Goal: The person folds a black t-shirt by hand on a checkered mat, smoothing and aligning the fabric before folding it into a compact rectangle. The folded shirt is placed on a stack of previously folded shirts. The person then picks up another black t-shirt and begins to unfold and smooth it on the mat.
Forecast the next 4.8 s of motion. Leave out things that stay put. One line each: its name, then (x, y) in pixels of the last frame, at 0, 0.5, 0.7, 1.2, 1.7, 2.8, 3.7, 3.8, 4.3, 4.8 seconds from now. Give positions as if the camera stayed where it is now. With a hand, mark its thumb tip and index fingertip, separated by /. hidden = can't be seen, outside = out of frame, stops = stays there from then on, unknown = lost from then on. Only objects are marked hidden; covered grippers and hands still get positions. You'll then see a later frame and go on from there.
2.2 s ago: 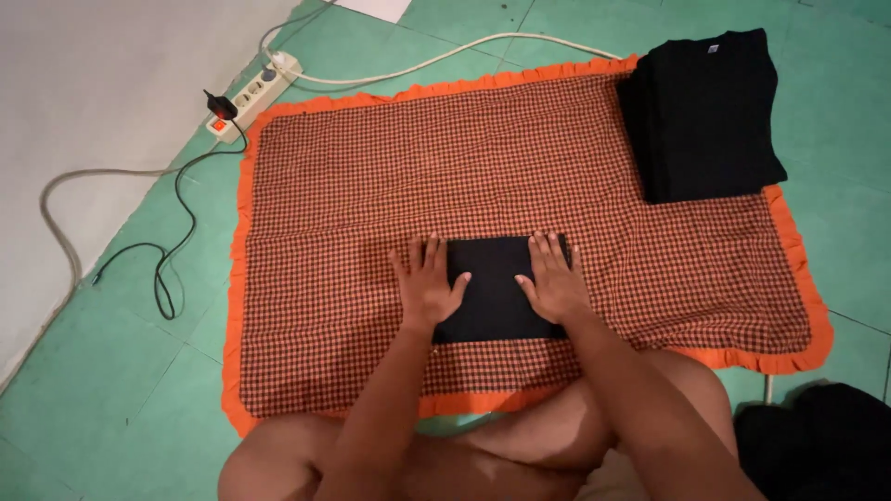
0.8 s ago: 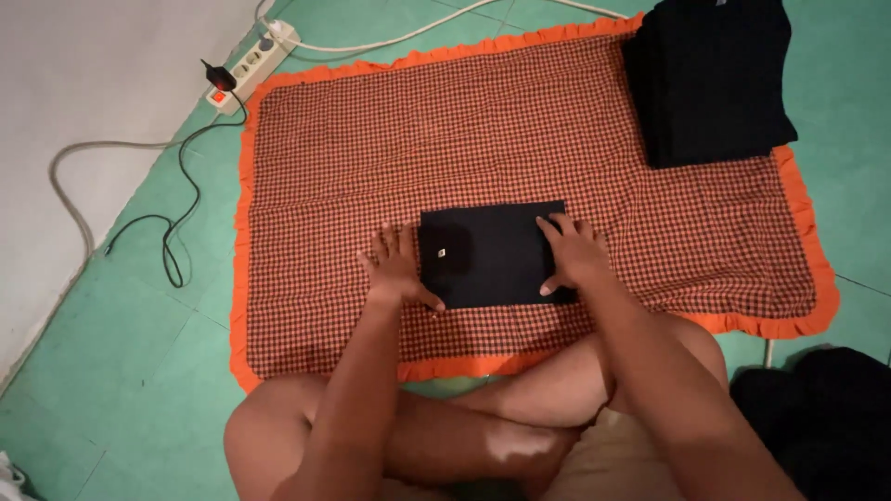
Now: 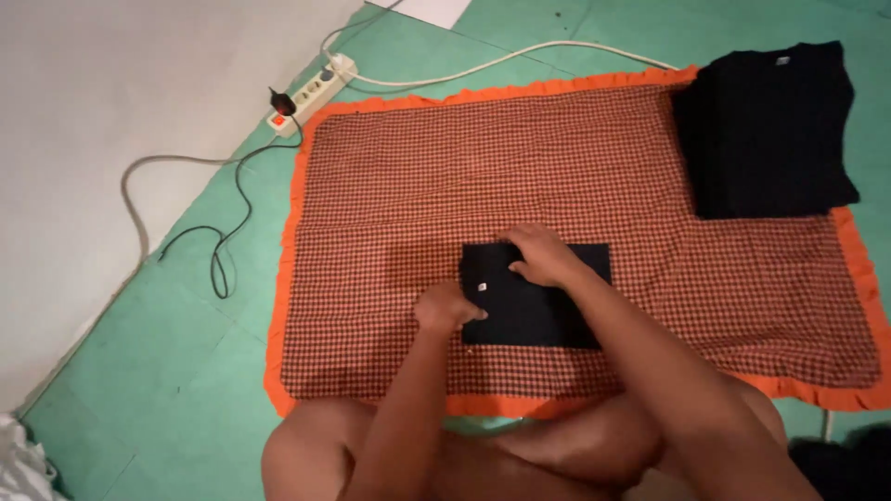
black t-shirt: (535, 296) (532, 296) (531, 296) (565, 285) (790, 282) (775, 300) (793, 293) stops
left hand: (488, 313)/(461, 315) (484, 345)/(461, 319) (486, 339)/(462, 317) (502, 304)/(492, 294) (721, 246)/(718, 227) (710, 239)/(692, 229) (730, 342)/(727, 291) (695, 359)/(705, 306) (653, 328)/(664, 292) (526, 237)/(500, 202)
right hand: (510, 264)/(501, 235) (487, 267)/(478, 246) (484, 263)/(482, 247) (578, 242)/(581, 227) (884, 257)/outside (818, 259)/(822, 239) (749, 294)/(824, 257) (731, 319)/(814, 276) (732, 353)/(822, 301) (732, 345)/(811, 301)

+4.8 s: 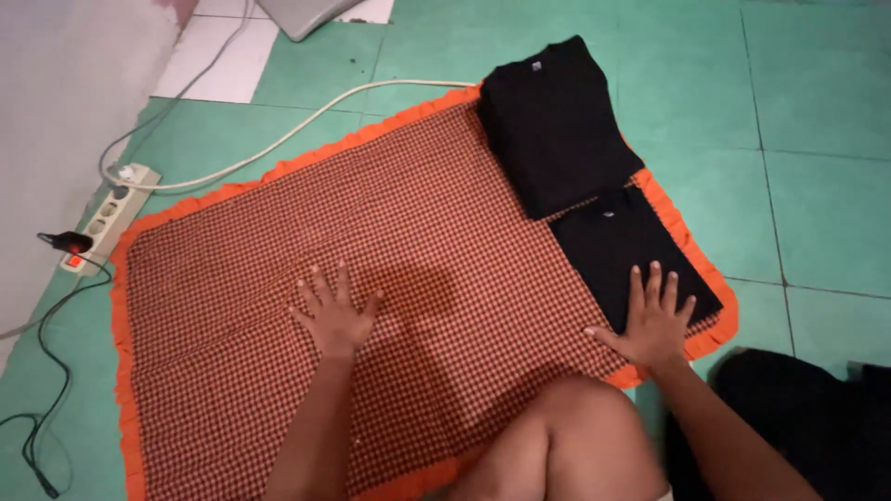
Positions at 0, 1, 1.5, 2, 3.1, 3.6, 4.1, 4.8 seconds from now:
left hand: (379, 294)/(343, 267) (247, 262)/(220, 238) (232, 253)/(201, 231) (205, 259)/(170, 244) (237, 295)/(201, 264) (261, 487)/(213, 441) (254, 496)/(219, 447) (405, 420)/(406, 400)
right hand: (590, 332)/(636, 269) (325, 386)/(305, 316) (329, 401)/(301, 329) (326, 406)/(295, 329) (323, 402)/(292, 327) (406, 376)/(432, 289) (419, 415)/(432, 310) (440, 399)/(430, 321)

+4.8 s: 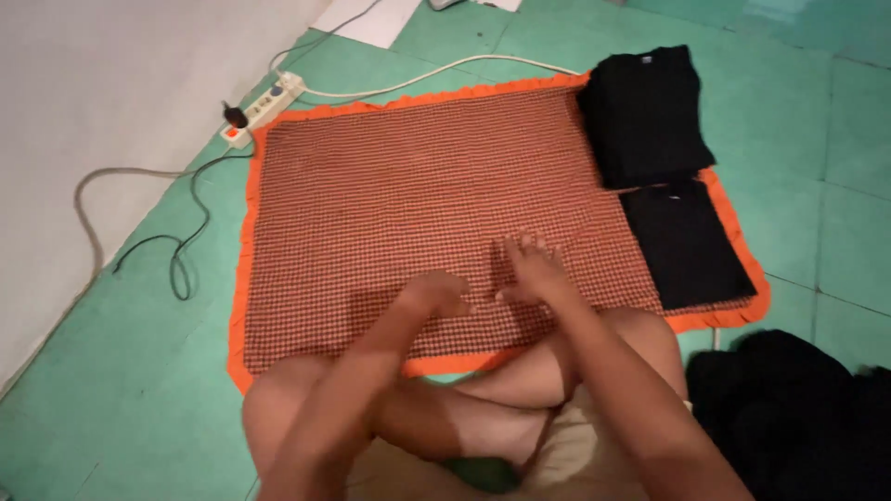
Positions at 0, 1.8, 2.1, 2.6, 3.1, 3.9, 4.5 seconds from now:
black t-shirt: hidden (833, 373) (733, 257) (465, 213) (444, 213) (444, 238) (446, 249)
left hand: (470, 306)/(471, 296) (662, 344)/(685, 329) (595, 368)/(602, 337) (370, 286)/(363, 262) (356, 293)/(329, 287) (385, 302)/(376, 304) (363, 288)/(364, 295)
right hand: (502, 298)/(508, 237) (768, 410)/(750, 416) (862, 395)/(813, 350) (610, 169)/(587, 159) (538, 192)/(542, 204) (482, 256)/(480, 241) (415, 195)/(414, 199)

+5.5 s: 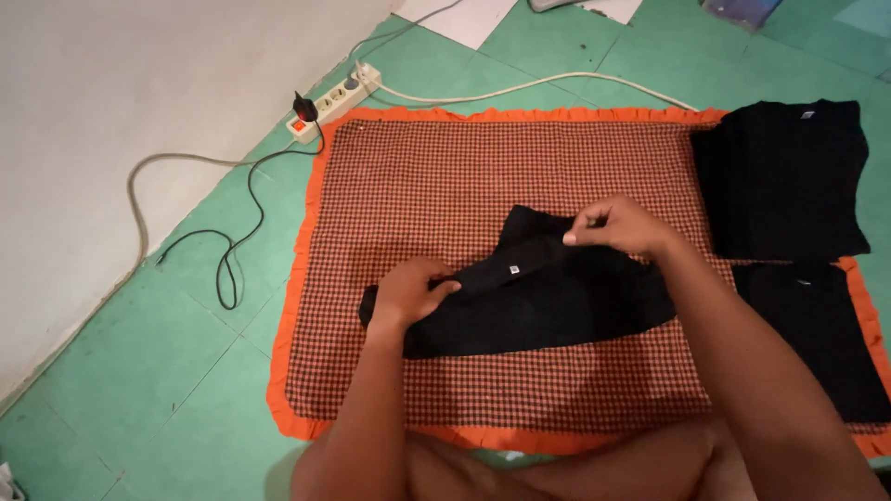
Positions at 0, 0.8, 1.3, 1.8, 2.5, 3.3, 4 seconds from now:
left hand: (457, 284)/(452, 275) (501, 305)/(491, 278) (478, 277)/(481, 279) (502, 294)/(487, 295) (468, 282)/(461, 285) (472, 297)/(473, 290) (468, 298)/(469, 291)
right hand: (566, 244)/(568, 239) (579, 274)/(582, 265) (575, 266)/(573, 268) (594, 256)/(596, 257) (607, 284)/(607, 273) (535, 312)/(535, 292) (541, 317)/(544, 283)

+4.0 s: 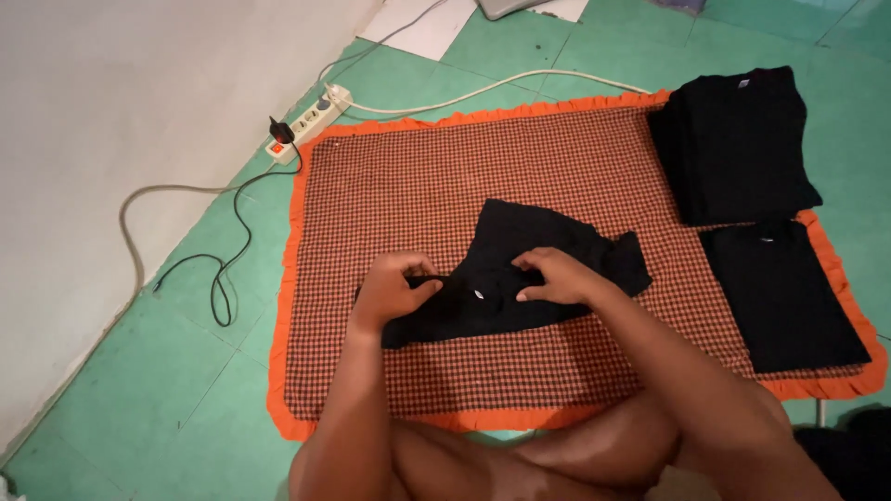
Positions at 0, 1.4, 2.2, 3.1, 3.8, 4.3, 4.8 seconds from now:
black t-shirt: (504, 274) (516, 272) (611, 211) (613, 210) (607, 221) (553, 226) (501, 240)
left hand: (441, 285)/(441, 278) (467, 337)/(444, 289) (519, 183)/(519, 163) (502, 166)/(506, 155) (512, 137)/(512, 115) (440, 142)/(454, 114) (376, 174)/(382, 148)
right hand: (517, 299)/(518, 269) (576, 312)/(570, 244) (704, 235)/(717, 208) (624, 267)/(633, 271) (554, 277)/(560, 278) (448, 300)/(451, 281) (379, 320)/(374, 316)

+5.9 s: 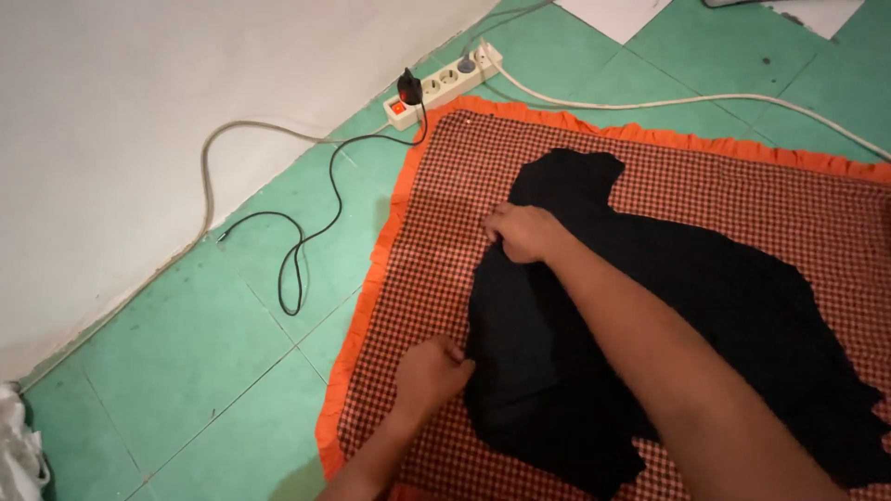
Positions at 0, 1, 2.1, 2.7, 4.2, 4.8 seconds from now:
black t-shirt: (647, 327) (584, 292) (584, 290) (586, 290) (596, 313) (585, 308)
left hand: (467, 361)/(457, 360) (404, 321)/(398, 318) (420, 343)/(410, 317) (541, 396)/(521, 380) (512, 415)/(498, 405) (487, 408)/(480, 406)
right hand: (505, 240)/(495, 236) (459, 200)/(452, 185) (605, 276)/(598, 251) (758, 427)/(777, 424) (804, 434)/(791, 414) (801, 431)/(775, 421)

